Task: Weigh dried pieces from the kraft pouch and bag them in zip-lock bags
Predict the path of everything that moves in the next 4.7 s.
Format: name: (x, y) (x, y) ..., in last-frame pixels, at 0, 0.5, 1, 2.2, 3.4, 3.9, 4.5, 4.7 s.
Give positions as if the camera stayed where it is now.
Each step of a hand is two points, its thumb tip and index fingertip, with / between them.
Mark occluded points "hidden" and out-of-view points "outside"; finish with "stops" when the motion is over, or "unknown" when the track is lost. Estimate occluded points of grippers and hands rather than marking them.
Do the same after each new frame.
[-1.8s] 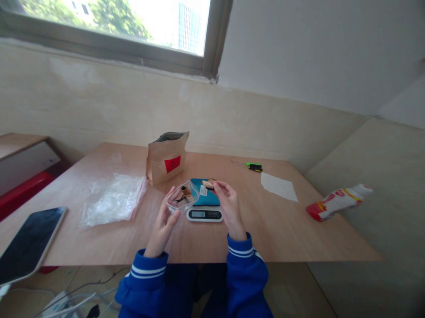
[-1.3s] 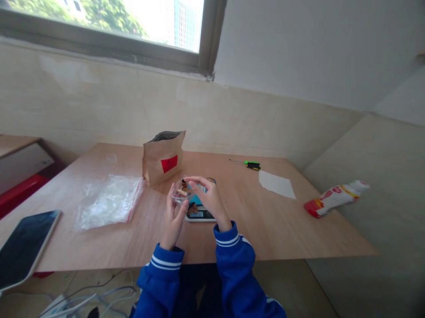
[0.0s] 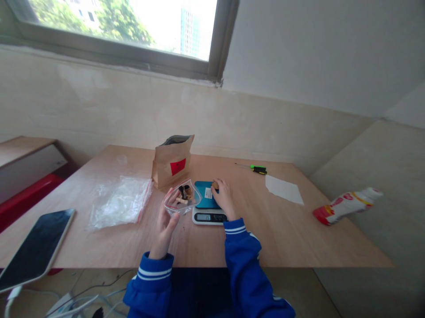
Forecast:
clear zip-lock bag of dried pieces: (183, 197) (186, 202) (193, 213) (212, 224) (205, 230) (209, 227) (202, 227) (202, 225)
round brown dried slice: (215, 185) (214, 174) hidden hidden hidden hidden hidden hidden
left hand: (177, 211)/(173, 191) (176, 216)/(175, 193) (175, 224)/(184, 198) (188, 211)/(194, 207) (175, 210)/(179, 216) (182, 213)/(182, 214) (178, 210)/(176, 214) (178, 211)/(177, 214)
right hand: (214, 186)/(212, 180) (212, 181)/(212, 173) (222, 196)/(216, 187) (238, 209)/(234, 209) (231, 212)/(226, 215) (239, 212)/(228, 215) (226, 215)/(222, 212) (224, 214)/(221, 212)

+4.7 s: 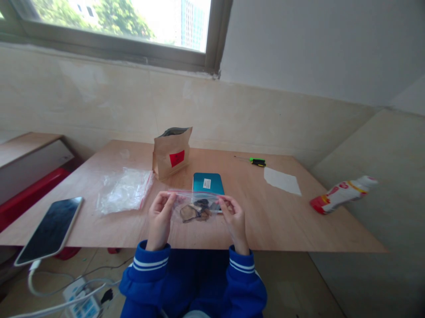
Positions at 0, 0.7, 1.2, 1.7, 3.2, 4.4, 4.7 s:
left hand: (175, 195)/(175, 199) (175, 195)/(174, 197) (174, 195)/(175, 198) (183, 201)/(183, 198) (190, 205)/(191, 204) stops
right hand: (219, 200)/(217, 198) (223, 199)/(221, 202) (219, 200)/(217, 196) (216, 199)/(214, 200) (213, 203)/(213, 205) stops

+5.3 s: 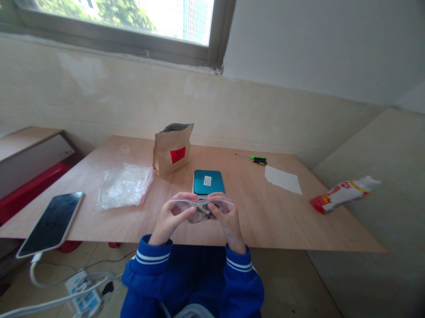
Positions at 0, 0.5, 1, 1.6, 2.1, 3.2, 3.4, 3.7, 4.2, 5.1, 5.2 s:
clear zip-lock bag of dried pieces: (201, 211) (202, 211) (200, 210) (200, 214) (200, 218) (197, 219) (200, 220) (197, 218) (202, 214) (205, 196) (210, 195)
left hand: (197, 207)/(196, 200) (198, 207)/(199, 207) (194, 202)/(195, 203) (200, 210)/(201, 204) (192, 204)/(193, 207) (184, 201)/(187, 210) (181, 199)/(184, 209) (176, 196)/(180, 206) (177, 193)/(182, 203) (176, 189)/(183, 186) (180, 191)/(185, 184)
right hand: (208, 204)/(207, 201) (208, 203)/(207, 205) (212, 203)/(217, 188) (213, 203)/(209, 209) (213, 205)/(210, 209) (208, 209)/(208, 212) (213, 205)/(211, 214) (212, 207)/(211, 210) (222, 204)/(222, 210) (210, 203)/(212, 194) (221, 200)/(225, 192)

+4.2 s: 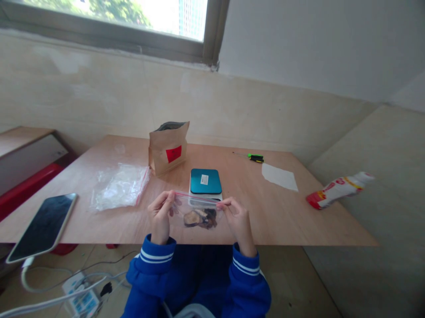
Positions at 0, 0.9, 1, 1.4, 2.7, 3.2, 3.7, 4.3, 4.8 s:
clear zip-lock bag of dried pieces: (198, 214) (200, 195) (206, 194) (245, 188) (245, 192) stops
kraft pouch with red label: (168, 148) (168, 148) (168, 148) (168, 148) (181, 158) (176, 163) (179, 164) (183, 162) (183, 161)
left hand: (173, 193)/(178, 203) (171, 188)/(179, 185) (176, 191)/(181, 183) (160, 192)/(163, 183) (166, 169)/(166, 160) stops
right hand: (219, 203)/(218, 209) (207, 202)/(209, 192) (217, 199)/(222, 190) (248, 188)/(255, 189) (191, 161)/(182, 159) unknown

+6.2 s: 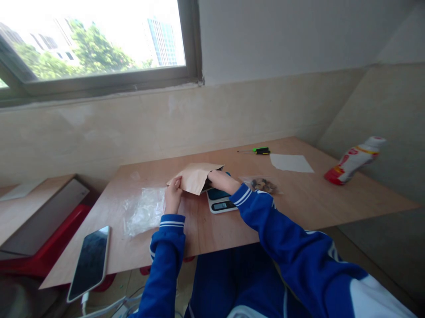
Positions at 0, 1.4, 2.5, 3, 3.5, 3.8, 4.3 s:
right hand: (207, 181)/(202, 178) (226, 167)/(216, 168) (201, 182)/(201, 179) unknown

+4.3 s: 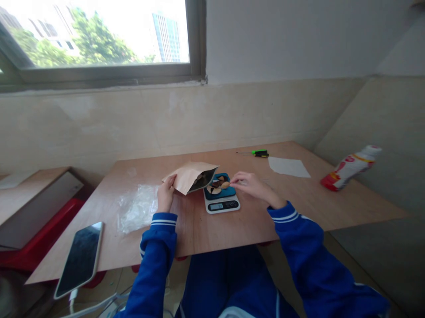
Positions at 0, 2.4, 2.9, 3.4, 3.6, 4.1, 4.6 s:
kraft pouch with red label: (192, 178) (189, 178) (189, 179) (189, 179) (187, 177) (184, 168) (187, 170)
dark dried piece: hidden hidden hidden hidden (202, 183) (210, 167) (215, 176)

